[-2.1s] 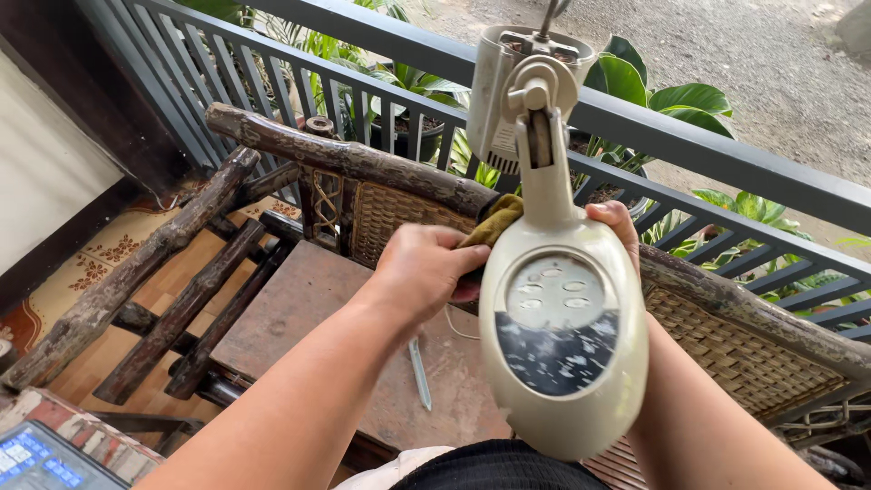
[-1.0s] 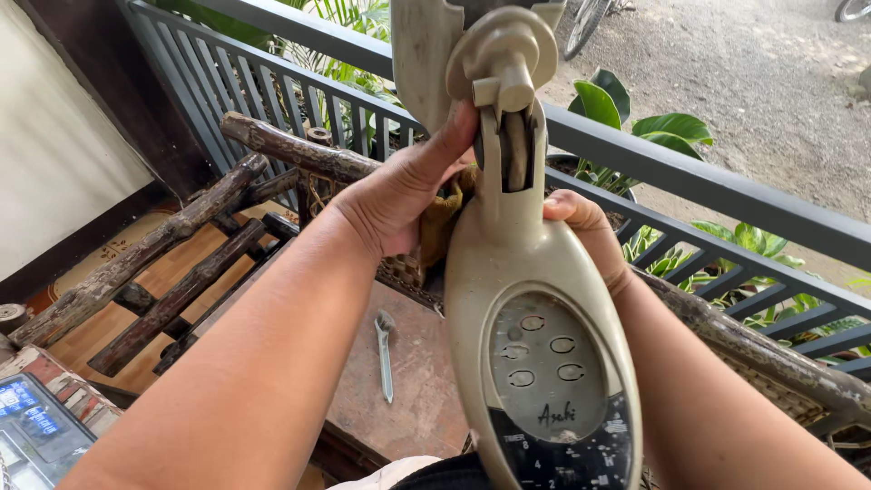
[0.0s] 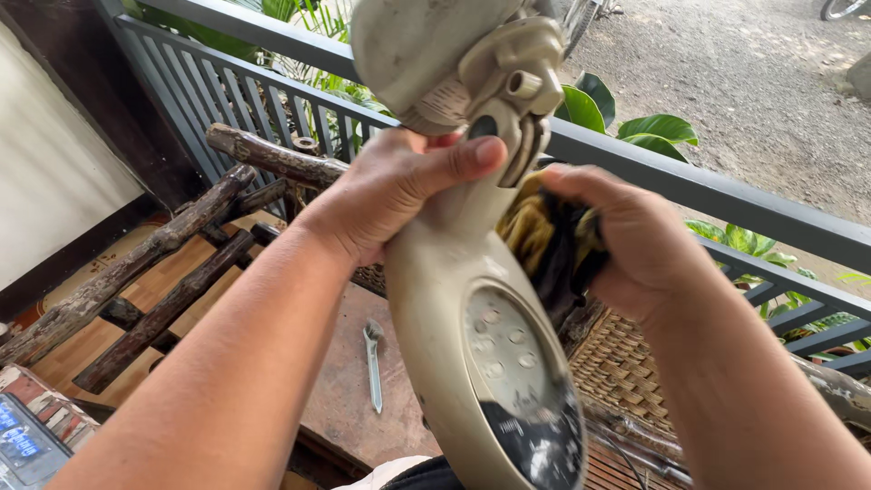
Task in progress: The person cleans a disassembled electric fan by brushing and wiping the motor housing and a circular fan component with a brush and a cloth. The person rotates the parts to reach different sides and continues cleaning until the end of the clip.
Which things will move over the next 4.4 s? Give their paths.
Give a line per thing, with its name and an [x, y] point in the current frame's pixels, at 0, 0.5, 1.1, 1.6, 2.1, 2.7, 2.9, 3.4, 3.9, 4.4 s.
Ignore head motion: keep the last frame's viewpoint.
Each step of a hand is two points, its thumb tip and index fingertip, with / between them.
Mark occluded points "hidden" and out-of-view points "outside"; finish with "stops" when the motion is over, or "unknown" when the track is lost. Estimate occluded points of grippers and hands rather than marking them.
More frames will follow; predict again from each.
beige fan body with motor housing: [463, 204] [433, 230] [426, 225] [429, 241] [435, 240] [422, 218] [451, 206] [429, 212] [403, 217] [394, 215]
yellow and dark gray cloth: [551, 245] [551, 119] [422, 123] [449, 115] [508, 192] [470, 261] [413, 250] [434, 289] [418, 339] [417, 306]
left hand: [487, 158]/[490, 132] [472, 205]/[449, 156] [480, 225]/[459, 192] [504, 222]/[478, 173] [471, 189]/[413, 183] [374, 100]/[410, 137] [397, 99]/[440, 151] [370, 99]/[416, 157] [423, 175]/[414, 164] [416, 164]/[415, 150]
right hand: [551, 170]/[525, 176] [558, 83]/[544, 37] [430, 172]/[423, 136] [449, 137]/[448, 107] [534, 177]/[510, 146] [495, 250]/[462, 239] [440, 279]/[441, 283] [475, 342]/[433, 294] [444, 395]/[434, 382] [405, 340]/[403, 337]

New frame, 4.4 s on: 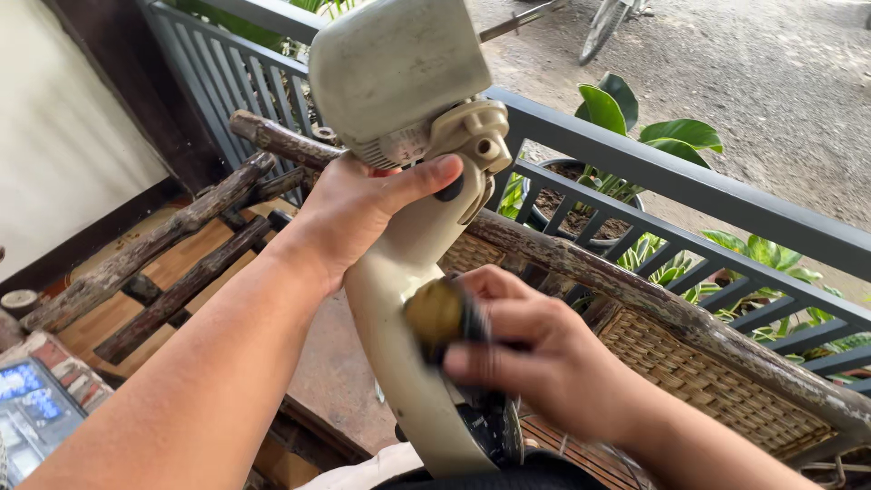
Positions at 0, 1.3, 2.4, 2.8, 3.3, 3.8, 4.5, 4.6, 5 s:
beige fan body with motor housing: [422, 225] [430, 228] [423, 218] [427, 216] [453, 224] [460, 232] [450, 217] [447, 214] [440, 169]
yellow and dark gray cloth: [446, 324] [483, 320] [498, 237] [500, 236] [536, 178] [544, 185] [504, 249] [504, 239] [525, 181]
left hand: [449, 174]/[444, 157] [453, 165]/[448, 150] [451, 153]/[444, 136] [459, 144]/[449, 138] [489, 138]/[468, 118] [500, 154]/[467, 128] [488, 203]/[457, 118] [480, 209]/[454, 115] [475, 209]/[464, 105]
right hand: [435, 359]/[431, 355] [467, 320]/[451, 285] [490, 274]/[498, 184] [482, 238]/[491, 192] [522, 140]/[600, 112] [531, 150]/[566, 117] [478, 257]/[447, 246] [484, 241]/[450, 235] [496, 179]/[463, 184]

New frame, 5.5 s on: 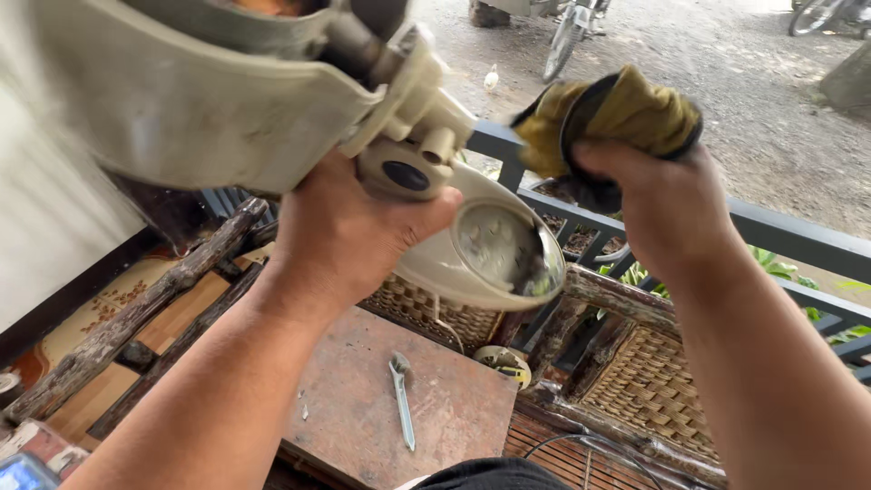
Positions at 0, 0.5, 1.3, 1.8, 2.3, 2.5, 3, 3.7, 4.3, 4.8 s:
beige fan body with motor housing: [388, 184] [313, 179] [287, 195] [284, 190] [292, 186] [292, 183] [305, 188] [286, 171] [287, 179] [292, 183]
yellow and dark gray cloth: [606, 125] [427, 246] [395, 270] [372, 277] [431, 255] [436, 274] [371, 270] [472, 261] [382, 284] [430, 291]
left hand: [457, 199]/[412, 138] [367, 193]/[344, 155] [333, 220]/[318, 165] [331, 219]/[319, 170] [334, 209]/[307, 154] [335, 205]/[312, 153] [344, 214]/[325, 165] [326, 190]/[311, 157] [329, 207]/[315, 170] [334, 203]/[316, 174]
right hand: [564, 147]/[555, 139] [410, 258]/[413, 200] [376, 279]/[368, 243] [371, 295]/[342, 254] [426, 269]/[435, 239] [418, 273]/[428, 262] [356, 283]/[358, 259] [443, 236]/[438, 233] [366, 280]/[366, 275] [414, 228]/[411, 231]

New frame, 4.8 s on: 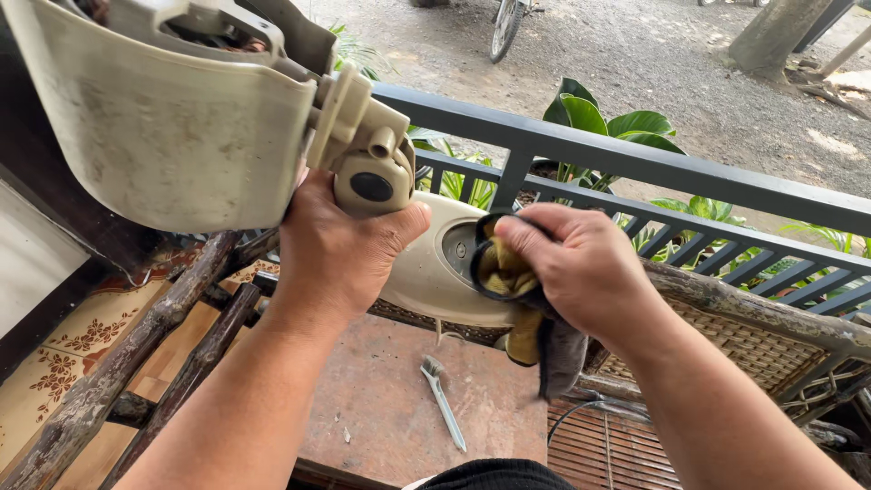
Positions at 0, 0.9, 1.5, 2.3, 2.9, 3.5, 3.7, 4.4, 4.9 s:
beige fan body with motor housing: [370, 188] [414, 202] [436, 209] [408, 195] [406, 190] [404, 187] [404, 188] [395, 179] [401, 187]
yellow and dark gray cloth: [524, 289] [505, 306] [509, 300] [496, 300] [500, 294] [491, 305] [497, 301] [523, 311] [477, 244]
left hand: [424, 206]/[392, 175] [456, 219]/[423, 172] [478, 228]/[451, 185] [452, 213]/[426, 172] [450, 204]/[422, 174] [444, 207]/[420, 176] [447, 208]/[423, 188] [440, 190]/[407, 151] [446, 197]/[414, 147]
right hand: [500, 224]/[490, 228] [471, 266]/[485, 252] [491, 236]/[499, 245] [468, 234]/[476, 234] [476, 226]/[478, 221] [469, 258]/[467, 253] [471, 253]/[471, 246] [538, 258]/[543, 259] [477, 261]/[472, 215]

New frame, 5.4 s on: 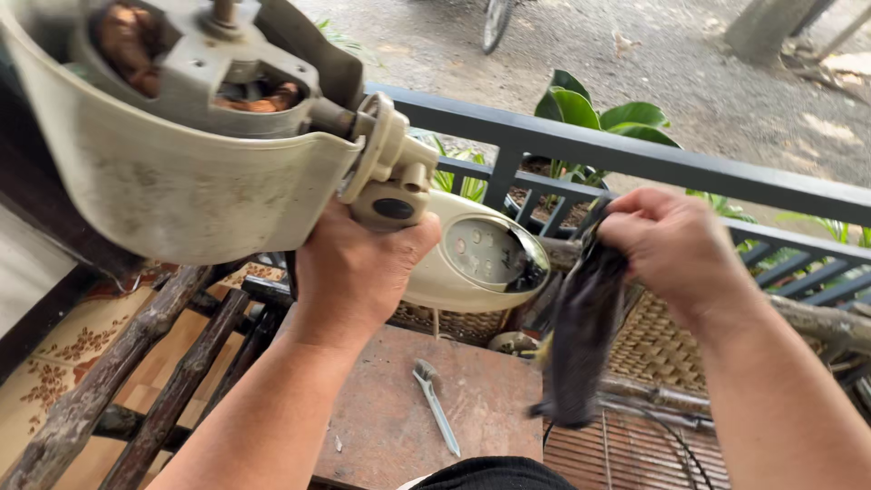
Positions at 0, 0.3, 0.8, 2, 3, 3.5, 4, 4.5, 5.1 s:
beige fan body with motor housing: [388, 204] [394, 195] [419, 210] [388, 191] [430, 301] [431, 279] [419, 263] [364, 180] [381, 209]
yellow and dark gray cloth: [582, 313] [524, 230] [530, 287] [556, 300] [413, 205] [542, 206] [617, 352] [603, 211] [488, 233]
left hand: [437, 211]/[416, 173] [448, 205]/[409, 158] [458, 226]/[439, 177] [434, 185]/[408, 173] [411, 262]/[461, 276] [409, 257]/[456, 282] [416, 252]/[429, 263] [409, 182]/[373, 159] [424, 191]/[409, 199]
right hand: [598, 222]/[593, 219] [519, 230]/[515, 192] [505, 282]/[505, 246] [603, 248]/[592, 238] [405, 241]/[373, 206] [571, 151]/[563, 139] [656, 284]/[602, 299] [632, 195]/[596, 203] [440, 266]/[442, 214]

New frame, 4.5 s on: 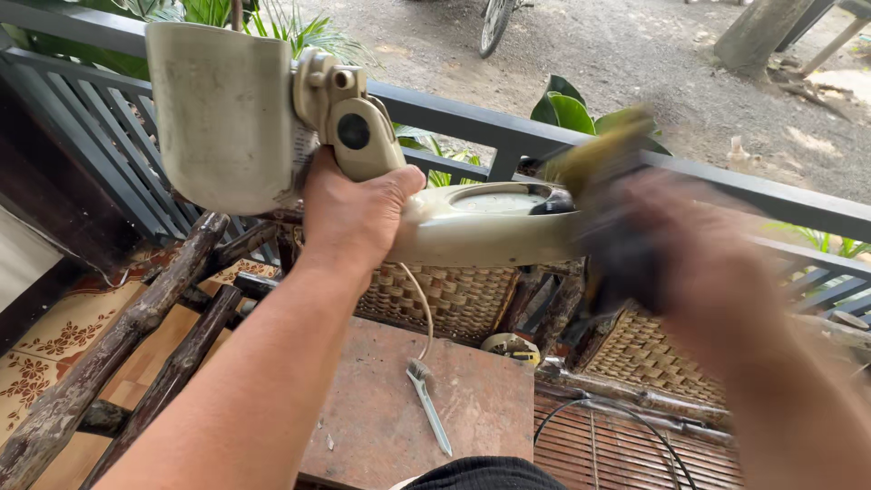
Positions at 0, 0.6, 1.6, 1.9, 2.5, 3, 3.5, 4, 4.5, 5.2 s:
beige fan body with motor housing: [374, 170] [390, 200] [389, 228] [392, 228] [437, 293] [516, 351] [531, 392] [548, 406] [563, 416] [569, 410]
yellow and dark gray cloth: [612, 211] [499, 227] [569, 224] [558, 273] [464, 254] [584, 282] [655, 254] [607, 287] [609, 296] [667, 301]
left hand: [420, 174]/[384, 150] [434, 184]/[417, 192] [441, 226]/[417, 215] [450, 225]/[405, 219] [475, 273]/[450, 264] [587, 359]/[534, 293] [587, 400]/[533, 349] [597, 445]/[543, 393] [616, 455]/[565, 404] [617, 450]/[567, 402]
right hand: [643, 195]/[605, 203] [449, 259]/[454, 206] [547, 187]/[535, 207] [532, 251]/[523, 269] [435, 226]/[450, 216] [586, 325]/[519, 281] [650, 239]/[615, 216] [629, 328]/[599, 317] [634, 341]/[581, 310] [688, 341]/[643, 325]

